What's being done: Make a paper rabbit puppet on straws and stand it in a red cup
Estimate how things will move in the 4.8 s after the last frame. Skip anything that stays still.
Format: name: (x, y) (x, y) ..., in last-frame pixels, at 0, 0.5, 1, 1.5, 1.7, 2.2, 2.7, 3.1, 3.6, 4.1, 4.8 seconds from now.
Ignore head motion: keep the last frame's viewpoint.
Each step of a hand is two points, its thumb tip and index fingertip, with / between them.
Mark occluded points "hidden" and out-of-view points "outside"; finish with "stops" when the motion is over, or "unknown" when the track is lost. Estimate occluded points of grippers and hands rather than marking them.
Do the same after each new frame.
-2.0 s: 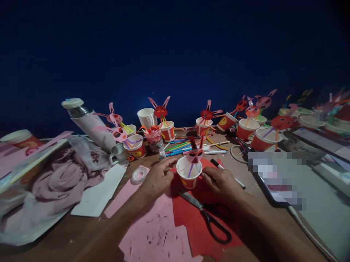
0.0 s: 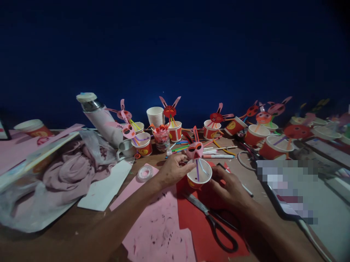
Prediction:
red paper cup: (199, 177) (199, 176) (201, 175) (200, 177) (200, 176) (198, 180) (198, 179) (201, 188) (201, 185) stops
pink paper rabbit puppet on straws: (195, 151) (190, 150) (195, 151) (204, 156) (205, 156) (202, 159) (201, 164) (204, 174) stops
left hand: (197, 162)/(195, 166) (192, 164)/(192, 165) (193, 163)/(191, 172) (198, 164)/(205, 168) (199, 164)/(207, 167) (198, 167)/(201, 175) (198, 192)/(199, 166) (203, 199)/(205, 174) (206, 199)/(205, 170) (207, 195)/(207, 173) (194, 192)/(201, 167)
right hand: (209, 179)/(205, 173) (210, 179)/(206, 172) (213, 175)/(208, 176) (214, 172)/(208, 165) (211, 172)/(207, 166) (203, 168)/(199, 165) (205, 172)/(198, 170) (206, 181)/(201, 181) stops

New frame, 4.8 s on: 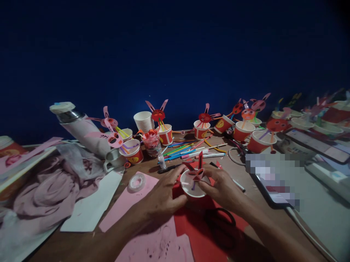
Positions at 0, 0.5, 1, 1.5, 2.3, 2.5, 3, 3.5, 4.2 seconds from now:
red paper cup: (194, 186) (193, 188) (193, 190) (191, 189) (195, 194) (195, 192) stops
pink paper rabbit puppet on straws: (197, 174) (196, 172) (193, 170) (192, 169) stops
left hand: (187, 196)/(193, 170) (178, 185)/(186, 187) (169, 192)/(190, 181) (170, 193)/(189, 178) (195, 176)/(196, 176) (194, 175)/(197, 175) stops

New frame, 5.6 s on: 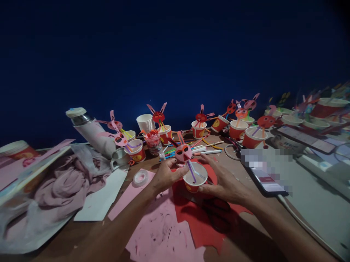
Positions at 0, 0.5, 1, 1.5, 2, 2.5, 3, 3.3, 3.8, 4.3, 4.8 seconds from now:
red paper cup: (195, 179) (197, 179) (198, 175) (197, 177) (199, 181) (198, 177) (199, 180) (199, 181) (199, 179) (200, 179) (202, 175)
pink paper rabbit puppet on straws: (183, 153) (182, 154) (180, 152) (183, 158) (189, 168) (187, 164) (191, 169) (189, 166) (193, 161) (198, 154) (204, 152)
left hand: (189, 168)/(189, 163) (195, 165)/(194, 163) (195, 161)/(195, 159) (197, 164)/(197, 163) (197, 171)/(197, 171) (195, 167)/(194, 168) (199, 171)/(198, 173) (198, 170)/(199, 171) (197, 169)/(201, 167) (196, 163)/(204, 168) (189, 162)/(191, 163)
right hand: (198, 188)/(198, 154) (211, 174)/(206, 159) (209, 165)/(203, 164) (199, 170)/(196, 172) (199, 170)/(196, 174) (199, 171)/(195, 172) (197, 169)/(198, 177) (197, 169)/(196, 176) (203, 168)/(194, 170) (199, 168)/(195, 165) (200, 163)/(196, 163)

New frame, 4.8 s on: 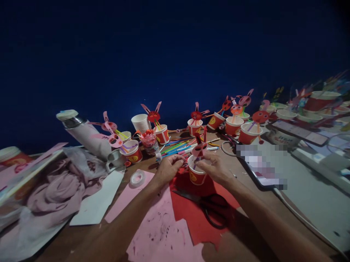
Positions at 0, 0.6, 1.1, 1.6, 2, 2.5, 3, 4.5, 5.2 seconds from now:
pink paper rabbit puppet on straws: (200, 150) (198, 152) (203, 151) (205, 151) (210, 152) (207, 155) (202, 157) (190, 150) (191, 149)
left hand: (185, 160)/(187, 161) (193, 162)/(193, 158) (186, 165)/(195, 163) (191, 164)/(197, 167) (191, 166)/(199, 168) (191, 166)/(197, 170) (203, 168)/(200, 173) (178, 173)/(188, 171) (189, 179)/(185, 151)

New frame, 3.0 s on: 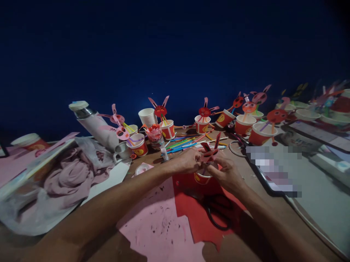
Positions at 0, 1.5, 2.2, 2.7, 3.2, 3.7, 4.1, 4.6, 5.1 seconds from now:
red paper cup: (203, 175) (201, 172) (199, 170) (193, 161) (192, 161) (191, 161) (193, 163) stops
pink paper rabbit puppet on straws: (208, 155) (196, 147) (197, 146) (190, 140) (189, 141) (196, 142) (200, 145) (199, 141) (194, 140)
left hand: (209, 166)/(206, 172) (182, 170)/(193, 169) (193, 176)/(191, 148) (193, 168)/(190, 146) (192, 168)/(192, 154) (193, 170)/(189, 147) (193, 172)/(190, 149) (186, 164)/(190, 158) (185, 165)/(188, 161)
right hand: (204, 163)/(198, 158) (202, 163)/(198, 160) (205, 160)/(198, 160) (209, 160)/(209, 164) (204, 165)/(203, 169) (208, 164)/(201, 164) (206, 164)/(202, 166) (208, 163)/(205, 165) (209, 163)/(207, 165)

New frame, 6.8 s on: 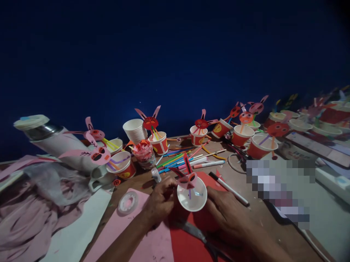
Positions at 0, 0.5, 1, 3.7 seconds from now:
pink paper rabbit puppet on straws: (188, 180) (188, 174) (190, 162) (189, 164)
left hand: (179, 194)/(180, 191) (177, 192)/(179, 188) (174, 188)/(178, 187) outside
right hand: (204, 197)/(199, 201) (203, 197)/(203, 205) (204, 195)/(201, 196) (227, 188)/(214, 183)

